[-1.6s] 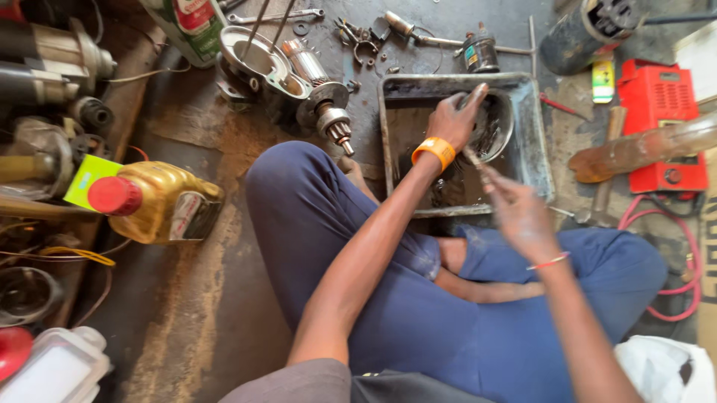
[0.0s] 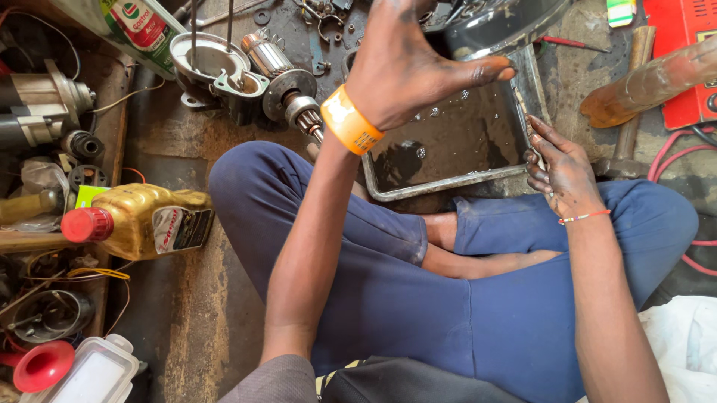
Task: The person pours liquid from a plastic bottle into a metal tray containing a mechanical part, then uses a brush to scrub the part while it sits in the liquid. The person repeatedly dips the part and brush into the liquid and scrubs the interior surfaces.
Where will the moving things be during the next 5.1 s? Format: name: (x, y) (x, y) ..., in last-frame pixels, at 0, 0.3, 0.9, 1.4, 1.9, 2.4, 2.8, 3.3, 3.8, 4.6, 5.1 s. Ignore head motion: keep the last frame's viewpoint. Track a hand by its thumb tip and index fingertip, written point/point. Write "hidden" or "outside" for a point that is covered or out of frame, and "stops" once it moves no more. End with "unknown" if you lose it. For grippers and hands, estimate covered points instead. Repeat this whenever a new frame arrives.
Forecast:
round metal cup-shaped housing: (499, 20) (446, 39) (453, 86) (459, 105) (461, 102) (458, 100) (452, 101) (446, 99) (444, 95) (442, 93) (447, 103)
toothbrush: (525, 118) (527, 128) (526, 125) (474, 107) (452, 126) (454, 120) (444, 126) (443, 126) (458, 119) (431, 134) (438, 132)
left hand: (495, 74)/outside (463, 71)/(448, 18) (422, 50)/(438, 41) (432, 64)/(451, 66) (431, 62)/(448, 66) (429, 62)/(443, 69) (429, 57)/(436, 76) (429, 53)/(430, 90) (424, 53)/(427, 84) (428, 55)/(428, 79) (429, 59)/(430, 81)
right hand: (533, 142)/(525, 121) (532, 143)/(525, 123) (532, 145)/(525, 122) (497, 139)/(490, 109) (472, 146)/(466, 127) (471, 148)/(456, 126) (466, 149)/(457, 123) (463, 154)/(453, 130) (469, 151)/(462, 137) (452, 159)/(446, 137) (449, 152)/(440, 124)

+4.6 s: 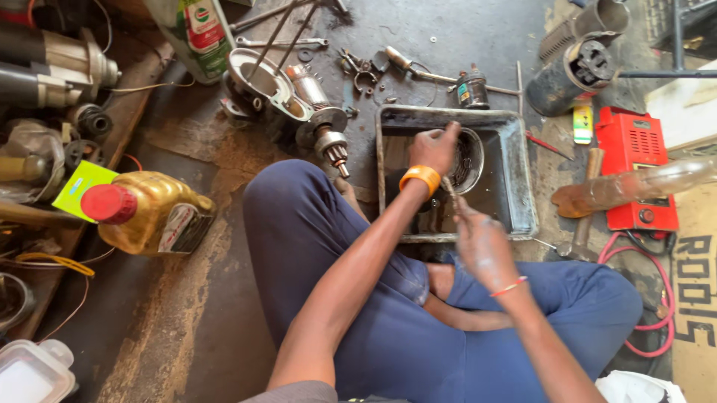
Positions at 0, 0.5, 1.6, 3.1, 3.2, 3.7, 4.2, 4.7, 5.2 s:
round metal cup-shaped housing: (462, 160) (463, 169) (463, 176) (463, 169) (460, 171) (461, 169) (467, 172) (467, 178) (461, 175)
toothbrush: (453, 193) (462, 193) (477, 194) (478, 191) (459, 207) (475, 190) (481, 187) (463, 201) (454, 202)
left hand: (459, 126)/(449, 145) (457, 130)/(449, 147) (459, 137)/(450, 153) (454, 131)/(446, 151) (455, 128)/(445, 143) (449, 131)/(445, 155) (451, 135)/(445, 162) (452, 138)/(449, 164) (452, 138)/(450, 157)
right hand: (469, 218)/(465, 198) (469, 212)/(466, 186) (485, 214)/(479, 215) (491, 222)/(484, 204) (478, 234)/(469, 211) (489, 221)/(487, 222) (487, 215)/(480, 202) (479, 222)/(471, 198) (473, 218)/(466, 196)

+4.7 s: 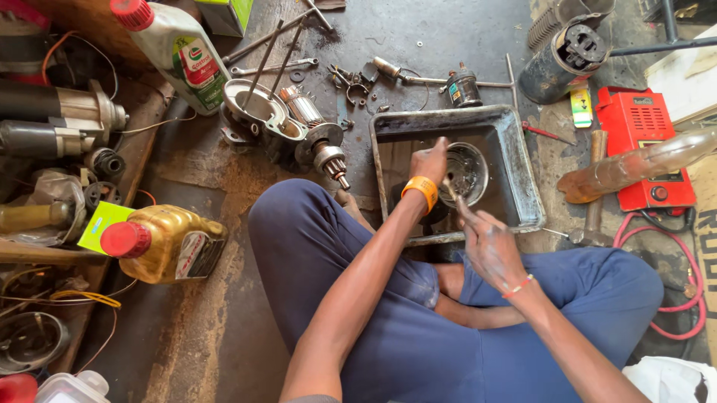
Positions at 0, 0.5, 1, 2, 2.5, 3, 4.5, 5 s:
round metal cup-shaped housing: (463, 175) (458, 172) (454, 167) (462, 165) (465, 163) (467, 159) (469, 171) (475, 165)
toothbrush: (457, 199) (448, 201) (452, 191) (466, 201) (481, 194) (475, 197) (475, 208) (475, 190)
left hand: (443, 138)/(443, 163) (444, 137)/(445, 156) (439, 132)/(437, 157) (465, 128)/(442, 147) (478, 141)/(452, 154) (478, 136)/(452, 147) (461, 143)/(460, 156) (471, 138)/(464, 148)
right hand: (475, 218)/(465, 195) (468, 215)/(459, 194) (469, 208)/(453, 187) (485, 223)/(473, 201) (507, 214)/(494, 213) (498, 224)/(484, 201) (485, 221)/(480, 201) (487, 214)/(477, 193)

